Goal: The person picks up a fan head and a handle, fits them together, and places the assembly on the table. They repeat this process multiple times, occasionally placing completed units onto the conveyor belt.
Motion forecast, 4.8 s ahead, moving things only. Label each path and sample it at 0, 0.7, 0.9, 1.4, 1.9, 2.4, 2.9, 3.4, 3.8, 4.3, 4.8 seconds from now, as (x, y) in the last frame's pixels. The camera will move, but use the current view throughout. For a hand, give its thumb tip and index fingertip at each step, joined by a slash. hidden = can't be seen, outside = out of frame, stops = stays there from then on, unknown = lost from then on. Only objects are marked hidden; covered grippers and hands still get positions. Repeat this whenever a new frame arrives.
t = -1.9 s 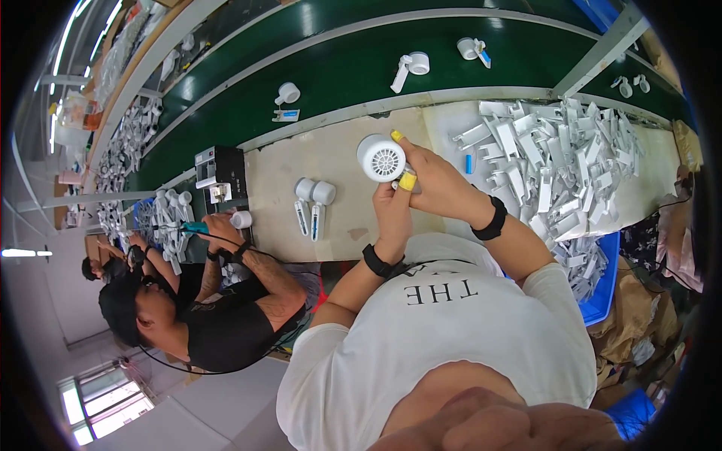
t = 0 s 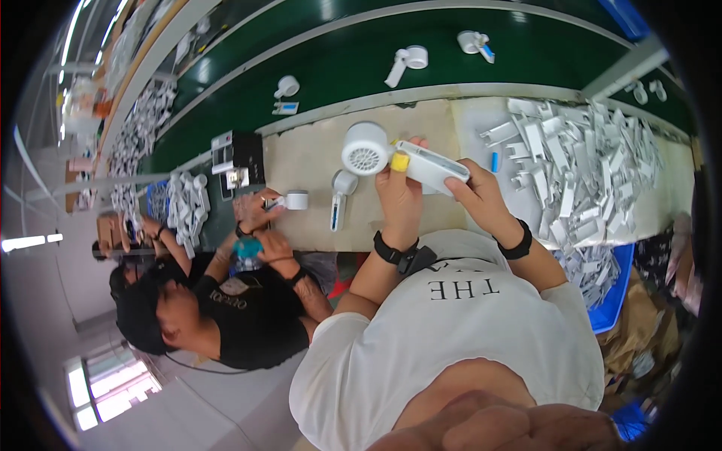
white handheld fan: (389, 157) (365, 197) (347, 194) (286, 195) stops
white handheld fan: (287, 95) (287, 95) (287, 95) (287, 95) (287, 93) (413, 164) (474, 184) (478, 185) (471, 189) (465, 189) (435, 199)
left hand: (400, 155)/(400, 140) (368, 210)/(361, 200) (348, 207)/(339, 201) (277, 124)/(279, 129) (286, 105)/(282, 105) (385, 138)/(407, 141) (445, 208)/(453, 200) (451, 212)/(448, 198) (454, 218)/(447, 201) (451, 220)/(446, 203) (435, 207)/(441, 207)
right hand: (445, 183)/(449, 181) (461, 208)/(462, 200) (456, 202)/(455, 193) (466, 196)/(466, 189) (457, 181)/(458, 174) (431, 172)/(426, 128) (481, 183)/(483, 165) (490, 188)/(489, 173) (481, 208)/(460, 172) (469, 206)/(453, 175) (479, 169)/(468, 159)

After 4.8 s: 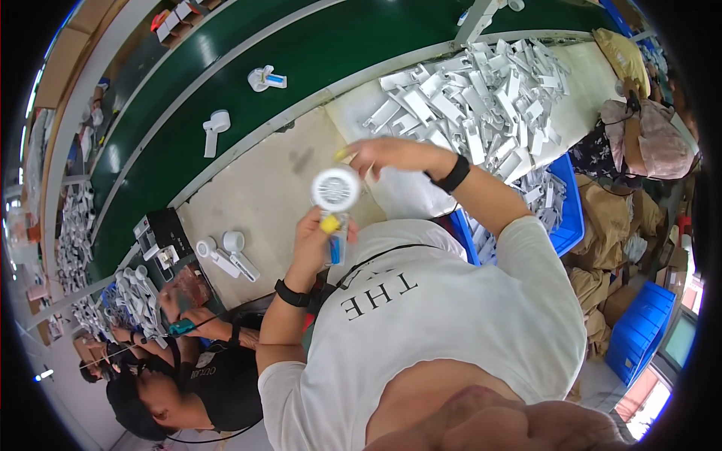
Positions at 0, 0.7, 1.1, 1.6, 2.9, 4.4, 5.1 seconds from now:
white handheld fan: (335, 205) (300, 193) (295, 198) (291, 201) (257, 222) (253, 232) (253, 232)
white handheld fan: (214, 127) (214, 127) (214, 127) (214, 127) (214, 127) (287, 177) (343, 197)
white plastic handle cover: hidden (407, 183) (396, 170) (339, 192) hidden (257, 251) (257, 251)
left hand: (334, 214)/(341, 211) (310, 198)/(318, 185) (304, 200)/(305, 186) (305, 199)/(307, 183) (277, 230)/(271, 233) (259, 199)/(300, 194) (327, 206)/(339, 187)
right hand: (363, 160)/(352, 155) (411, 179)/(395, 183) (397, 183)/(403, 159) (350, 209)/(330, 180) (290, 156)/(282, 148) (336, 197)/(321, 138) (380, 173)/(358, 167)

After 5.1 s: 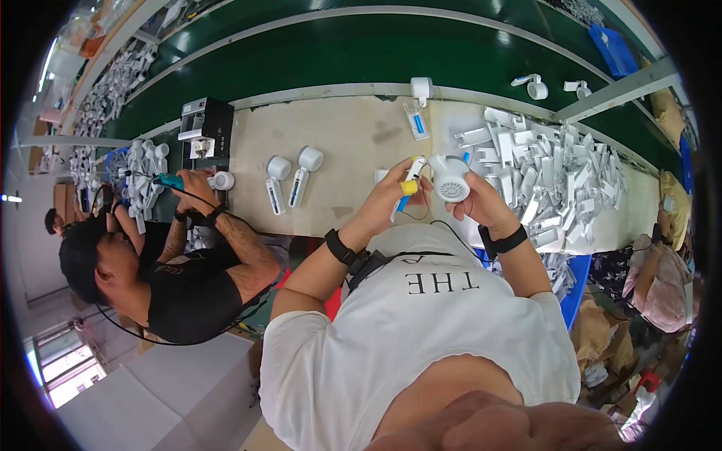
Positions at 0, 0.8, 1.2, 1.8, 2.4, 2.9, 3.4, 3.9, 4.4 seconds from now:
white handheld fan: (435, 180) (460, 172) (462, 174) (433, 185) (369, 167) (413, 169) (389, 168) (391, 160) (386, 159)
white plastic handle cover: hidden hidden hidden hidden (518, 232) (502, 204) (464, 205) (451, 195) (427, 193)
left hand: (409, 181)/(423, 172) (430, 188)/(436, 181) (433, 193)/(426, 178) (422, 217)/(419, 198) (385, 174)/(396, 177) (423, 177)/(430, 172) (401, 177)/(410, 168) (412, 173)/(413, 154) (403, 170)/(406, 149)
right hand: (468, 179)/(444, 165) (466, 176)/(474, 147) (473, 180)/(473, 148) (453, 188)/(444, 158) (510, 229)/(518, 221) (490, 208)/(510, 190) (465, 216)/(472, 197) (453, 209)/(462, 177) (434, 204)/(434, 178)

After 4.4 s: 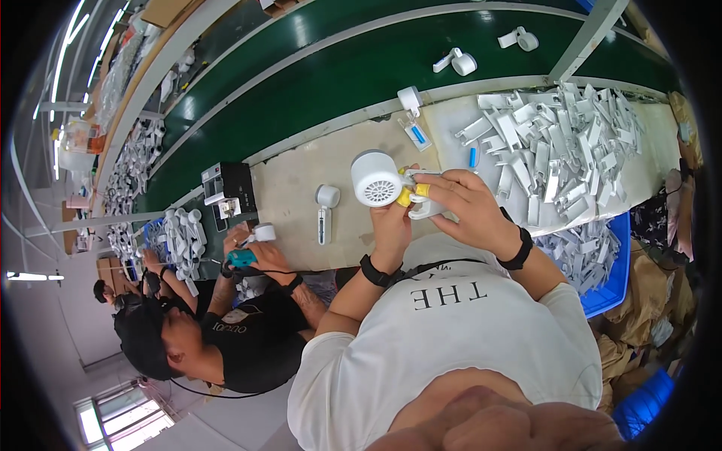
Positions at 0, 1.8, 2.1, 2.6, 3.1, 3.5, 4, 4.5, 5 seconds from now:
white handheld fan: (388, 182) (390, 176) (388, 178) (378, 179) (378, 176) (387, 188) (340, 209) stops
white handheld fan: (457, 61) (457, 61) (457, 61) (457, 61) (457, 61) (457, 61) (380, 62) (318, 101) (391, 185)
white plastic handle cover: (428, 206) (428, 217) (428, 194) (414, 185) (423, 189) (387, 205) (355, 220) (334, 230) (334, 230)
left hand: (403, 189)/(401, 168) (405, 186)/(403, 167) (403, 185)/(401, 164) (398, 182)/(387, 164) (394, 181)/(393, 162) (388, 209)/(380, 199) (348, 224)/(336, 220) (349, 156)/(368, 149) (412, 184)/(432, 180)
right hand: (440, 215)/(428, 191) (436, 229)/(426, 200) (439, 206)/(428, 176) (416, 195)/(410, 164) (437, 202)/(442, 196) (442, 226)/(452, 221) (401, 89)/(416, 66) (415, 122)/(389, 96) (471, 173)/(454, 146)

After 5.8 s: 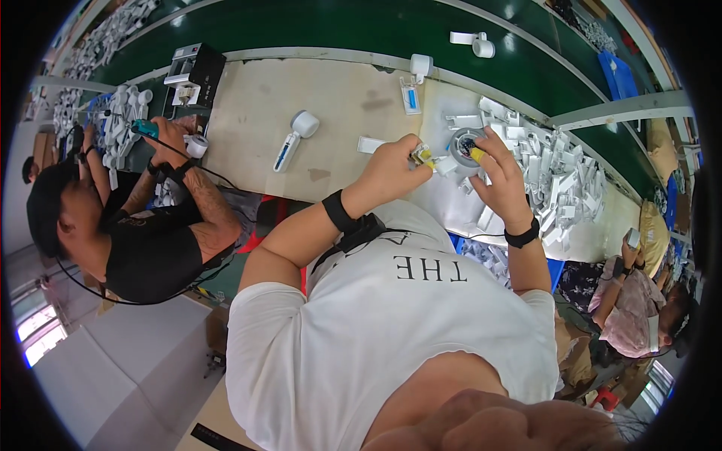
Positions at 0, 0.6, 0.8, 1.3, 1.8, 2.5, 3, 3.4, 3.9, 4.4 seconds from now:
white handheld fan: (453, 153) (453, 173) (451, 166) (421, 118) (410, 114) (391, 107) (403, 116) (410, 105) (411, 106) (396, 101)
white plastic handle cover: hidden hidden hidden (438, 166) (438, 160) (425, 154) (415, 146) (410, 164) (411, 161) (423, 161)
left hand: (424, 168)/(419, 155) (416, 197)/(414, 181) (414, 188)/(415, 183) (398, 139)/(410, 134) (394, 131)/(400, 119) (383, 126)/(386, 110) (387, 136)/(390, 112) (386, 129)/(390, 109) (389, 130)/(392, 106) (386, 121)/(387, 103)
right hand: (477, 172)/(477, 152) (448, 184)/(440, 158) (441, 171)/(434, 147) (420, 174)/(430, 166) (440, 169)/(449, 155) (427, 171)/(441, 137) (429, 160)/(435, 126) (420, 182)/(431, 147) (420, 176)/(431, 144) (421, 168)/(439, 138)

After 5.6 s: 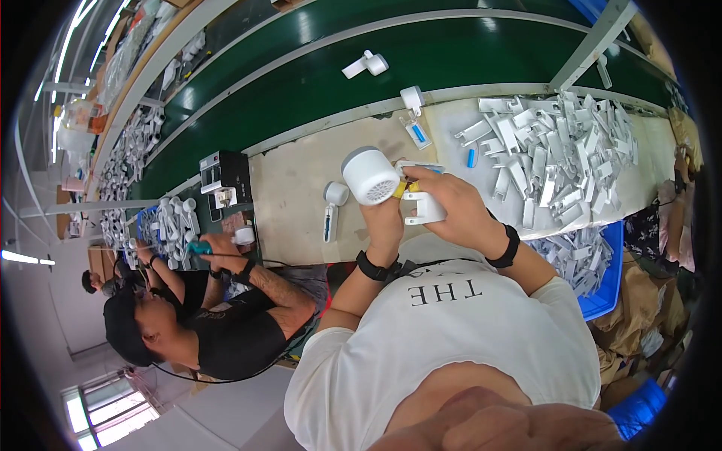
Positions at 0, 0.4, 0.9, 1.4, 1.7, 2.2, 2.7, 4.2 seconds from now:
white handheld fan: (381, 176) (379, 173) (385, 177) (384, 173) (377, 172) (375, 166) (297, 197) (281, 200)
white handheld fan: (368, 64) (368, 64) (368, 64) (368, 64) (368, 64) (368, 64) (368, 64) (449, 168)
white plastic handle cover: (423, 207) (439, 197) (427, 199) (417, 180) (413, 177) (416, 181) hidden (285, 216)
left hand: (399, 186)/(390, 169) (396, 179)/(389, 162) (401, 184)/(394, 168) (398, 180)/(395, 167) (391, 172)/(386, 157) (389, 166)/(386, 151) (301, 204)/(293, 202) (452, 200)/(447, 172)
right hand: (424, 215)/(416, 185) (433, 208)/(429, 173) (428, 212)/(424, 176) (419, 193)/(416, 157) (423, 185)/(423, 152) (422, 197)/(436, 194) (357, 100)/(367, 81) (497, 163)/(494, 158)

